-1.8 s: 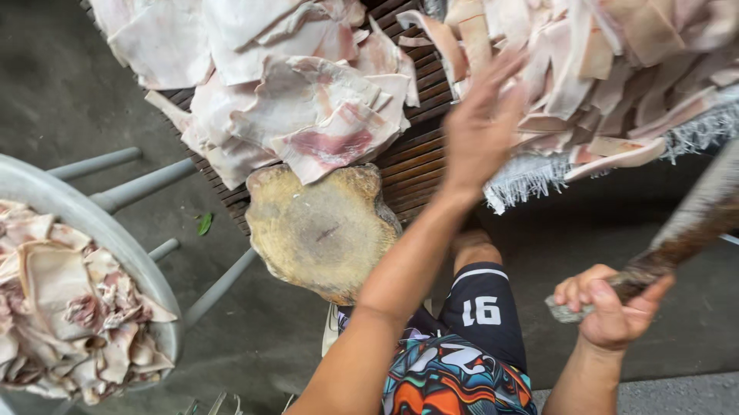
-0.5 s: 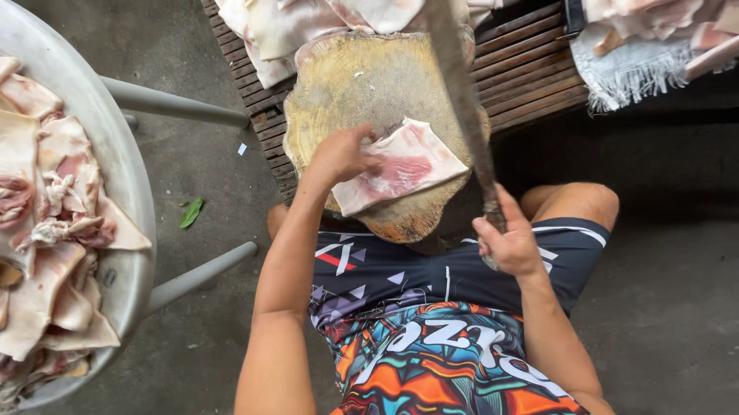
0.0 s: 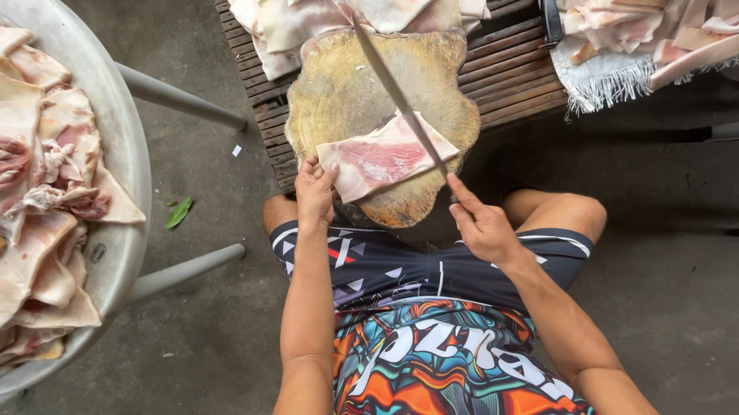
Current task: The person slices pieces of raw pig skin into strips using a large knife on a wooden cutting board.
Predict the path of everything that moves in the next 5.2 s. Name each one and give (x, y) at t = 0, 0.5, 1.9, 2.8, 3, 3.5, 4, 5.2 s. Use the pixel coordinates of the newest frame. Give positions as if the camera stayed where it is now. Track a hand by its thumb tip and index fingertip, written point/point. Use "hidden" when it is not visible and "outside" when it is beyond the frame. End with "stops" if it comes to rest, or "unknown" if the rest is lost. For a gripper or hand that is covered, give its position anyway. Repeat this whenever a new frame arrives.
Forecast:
large machete knife: (404, 106) (414, 129) (414, 121) (466, 133) (386, 147) (414, 140) (378, 134) (398, 122)
pig skin piece with pink meat: (387, 157) (384, 159) (367, 160) (367, 162) (370, 162) (363, 162) (374, 157) (368, 160)
left hand: (335, 165)/(327, 153) (326, 153)/(317, 139) (331, 156)/(321, 141) (333, 161)/(326, 149) (334, 163)/(326, 150) (345, 164)/(333, 141) (359, 181)/(364, 183) (366, 185)/(366, 186)
right hand: (452, 211)/(451, 175) (449, 213)/(446, 180) (451, 222)/(451, 187) (455, 249)/(472, 236) (430, 230)/(426, 200) (444, 211)/(444, 174) (423, 237)/(424, 203) (435, 226)/(436, 190)

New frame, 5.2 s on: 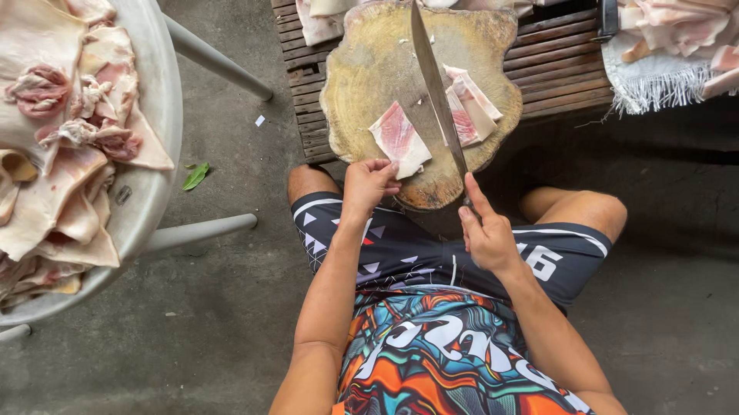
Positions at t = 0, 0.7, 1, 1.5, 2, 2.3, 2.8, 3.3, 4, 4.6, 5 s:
large machete knife: (439, 101) (506, 127) (405, 136) (548, 81) (496, 80) (429, 125) outside (621, 38) (499, 87) (495, 100) (494, 99)
pig skin piece with pink meat: (400, 139) (401, 143) (400, 142) (447, 102) (405, 98) (389, 117) outside hidden hidden hidden hidden
broad white pig skin piece: hidden hidden hidden outside outside outside outside outside outside (427, 126) (420, 103)
left hand: (395, 165)/(394, 167) (387, 172)/(390, 173) (382, 162)/(386, 164) (502, 99)/(433, 74) (406, 121)/(388, 84) (400, 132)/(376, 108) outside outside outside (417, 94)/(417, 90) (359, 89)/(358, 86)
right hand: (463, 213)/(468, 176) (475, 259)/(494, 243) (444, 225)/(448, 193) (511, 204)/(543, 169) (489, 198)/(509, 160) (469, 212)/(467, 179) outside (644, 157)/(660, 119) (509, 166)/(520, 132) (502, 179)/(506, 147) (497, 176)/(505, 144)

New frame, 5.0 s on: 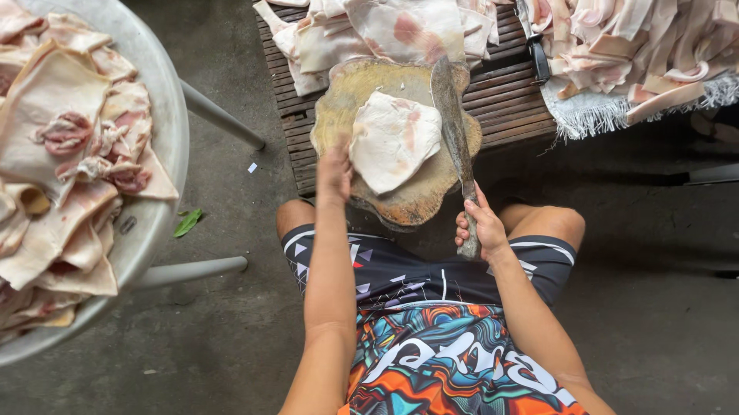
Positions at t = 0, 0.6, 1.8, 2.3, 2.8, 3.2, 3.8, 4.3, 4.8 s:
large machete knife: (454, 133) (454, 135) (449, 135) (450, 130) (445, 138) (398, 135) (441, 128) (436, 127) (411, 153)
broad white pig skin piece: (394, 141) (393, 112) (376, 150) (385, 162) (383, 153) (373, 170) (375, 172) (360, 169) (361, 172)
left hand: (340, 129)/(340, 129) (380, 109)/(371, 91) (385, 168)/(394, 167) (387, 138)/(390, 122) (351, 141)/(350, 133) (342, 166)/(337, 153) (343, 169)/(337, 157) (337, 166)/(331, 151) (335, 169)/(329, 153)
right hand: (464, 196)/(468, 170) (457, 192)/(466, 167) (458, 201)/(461, 179) (456, 200)/(460, 177) (456, 210)/(462, 180) (428, 227)/(427, 197) (451, 224)/(447, 211) (463, 216)/(462, 186) (434, 242)/(436, 210)

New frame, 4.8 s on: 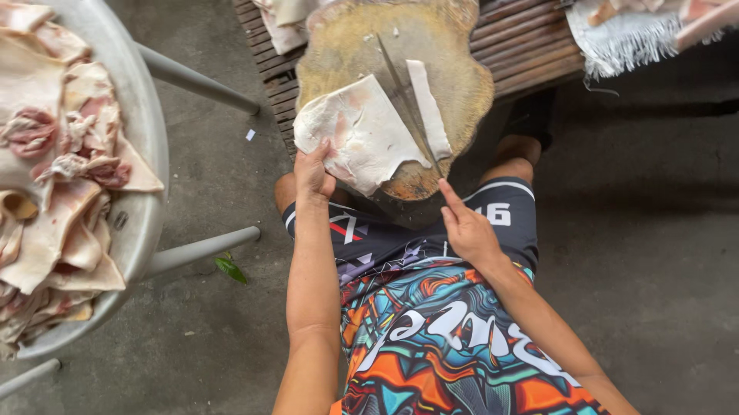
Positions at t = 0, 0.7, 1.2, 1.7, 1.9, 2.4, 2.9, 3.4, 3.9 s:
large machete knife: (410, 110) (403, 69) (401, 109) (428, 82) (409, 79) (448, 73) (417, 89) (394, 95) hidden
broad white pig skin piece: (358, 134) (376, 123) (364, 134) (384, 138) (385, 137) (390, 136) (382, 136) (390, 127) (391, 127)
left hand: (328, 135)/(320, 116) (353, 127)/(341, 102) (344, 128)/(334, 107) (366, 128)/(351, 121) (369, 125)/(360, 109) (357, 146)/(348, 134) (352, 138)/(348, 127) (359, 128)/(355, 121) (357, 132)/(355, 124)
right hand: (441, 207)/(441, 173) (459, 194)/(455, 154) (443, 198)/(438, 166) (468, 161)/(467, 127) (453, 186)/(451, 151) (482, 209)/(493, 172) (454, 183)/(454, 151) (433, 183)/(429, 147) (448, 190)/(443, 159)

